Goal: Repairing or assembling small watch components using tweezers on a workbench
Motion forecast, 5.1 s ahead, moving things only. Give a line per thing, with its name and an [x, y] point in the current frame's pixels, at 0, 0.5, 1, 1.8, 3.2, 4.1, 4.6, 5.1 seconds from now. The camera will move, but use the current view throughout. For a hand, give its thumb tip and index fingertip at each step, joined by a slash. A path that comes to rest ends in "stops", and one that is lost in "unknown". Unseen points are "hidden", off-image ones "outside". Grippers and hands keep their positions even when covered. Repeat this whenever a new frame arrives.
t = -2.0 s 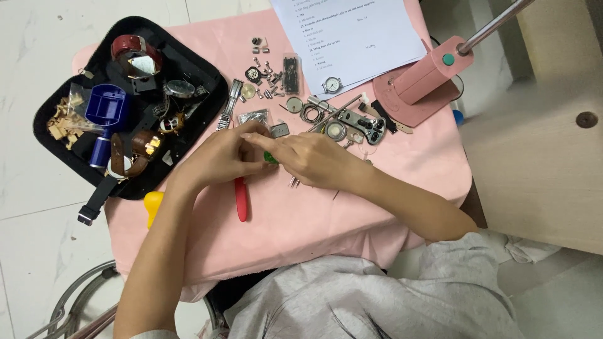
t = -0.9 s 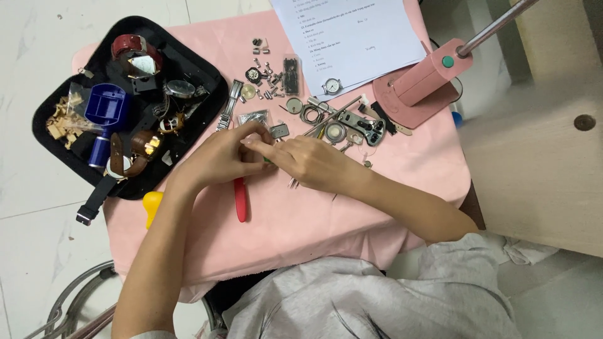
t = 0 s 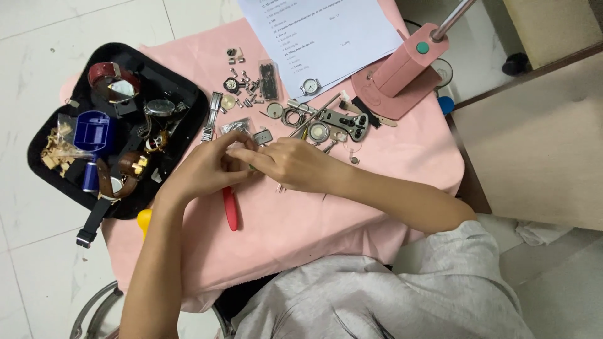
right hand: [264, 160]/[235, 148] [263, 160]/[228, 147] [263, 162]/[232, 147] [258, 165]/[233, 149] [265, 162]/[232, 151] [259, 164]/[233, 149] [258, 167]/[246, 156] [253, 165]/[233, 152]

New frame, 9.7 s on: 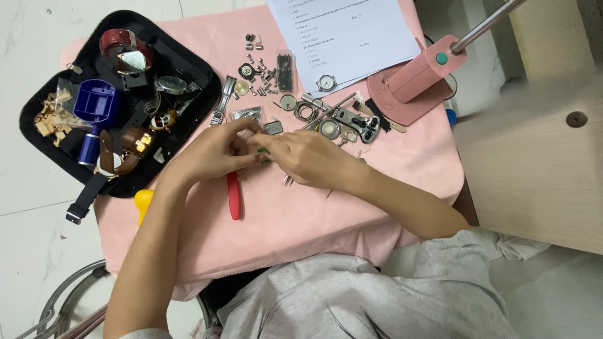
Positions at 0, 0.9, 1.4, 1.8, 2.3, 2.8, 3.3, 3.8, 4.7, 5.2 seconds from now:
right hand: [271, 154]/[252, 135] [272, 155]/[251, 138] [270, 155]/[252, 136] [273, 153]/[254, 137] [273, 155]/[251, 139] [277, 156]/[252, 143] [278, 156]/[252, 144] [278, 157]/[249, 141] [279, 153]/[249, 141] [274, 153]/[253, 123]

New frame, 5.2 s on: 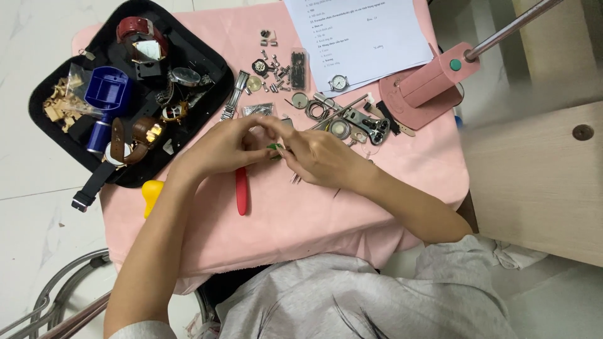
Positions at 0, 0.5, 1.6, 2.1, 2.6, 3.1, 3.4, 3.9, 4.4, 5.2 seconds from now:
left hand: [272, 157]/[275, 137] [266, 165]/[279, 141] [270, 166]/[271, 148] [266, 165]/[272, 147] [268, 165]/[280, 138] [267, 166]/[280, 133] [269, 166]/[280, 133] [265, 166]/[278, 131] [265, 165]/[278, 131] [266, 165]/[280, 137]
right hand: [284, 150]/[266, 119] [285, 148]/[269, 134] [286, 147]/[266, 128] [284, 149]/[266, 130] [285, 145]/[264, 124] [287, 146]/[263, 123] [286, 147]/[263, 124] [288, 145]/[267, 126] [282, 148]/[264, 123] [283, 144]/[262, 122]

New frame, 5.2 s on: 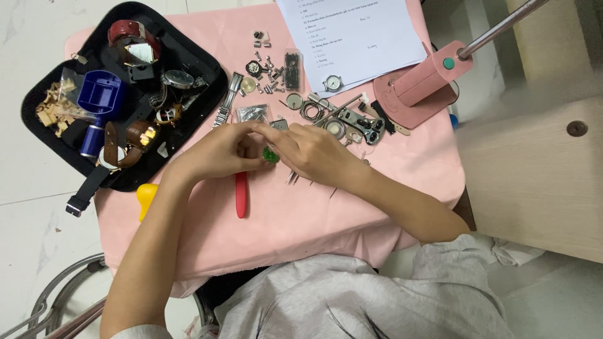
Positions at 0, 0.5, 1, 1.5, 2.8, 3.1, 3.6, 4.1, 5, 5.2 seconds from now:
right hand: [277, 145]/[256, 123] [282, 147]/[255, 127] [276, 150]/[252, 137] [272, 150]/[257, 122] [273, 151]/[255, 132] [279, 149]/[254, 135] [276, 149]/[253, 135] [273, 150]/[252, 136] [277, 143]/[251, 131] [275, 149]/[263, 142]

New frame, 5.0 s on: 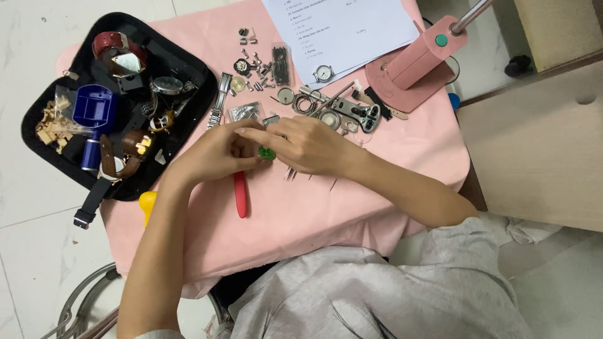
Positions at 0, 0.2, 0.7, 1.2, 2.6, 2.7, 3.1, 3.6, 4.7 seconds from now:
green round watch movement: [267, 152] [267, 152] [266, 151] [266, 152] [275, 162] [275, 162] [274, 158] [270, 154] [269, 153]
right hand: [271, 140]/[243, 130] [269, 147]/[256, 141] [267, 144]/[245, 115] [268, 142]/[243, 122] [272, 140]/[246, 131] [272, 139]/[245, 128] [279, 136]/[249, 122] [273, 136]/[248, 123] [272, 139]/[250, 127]

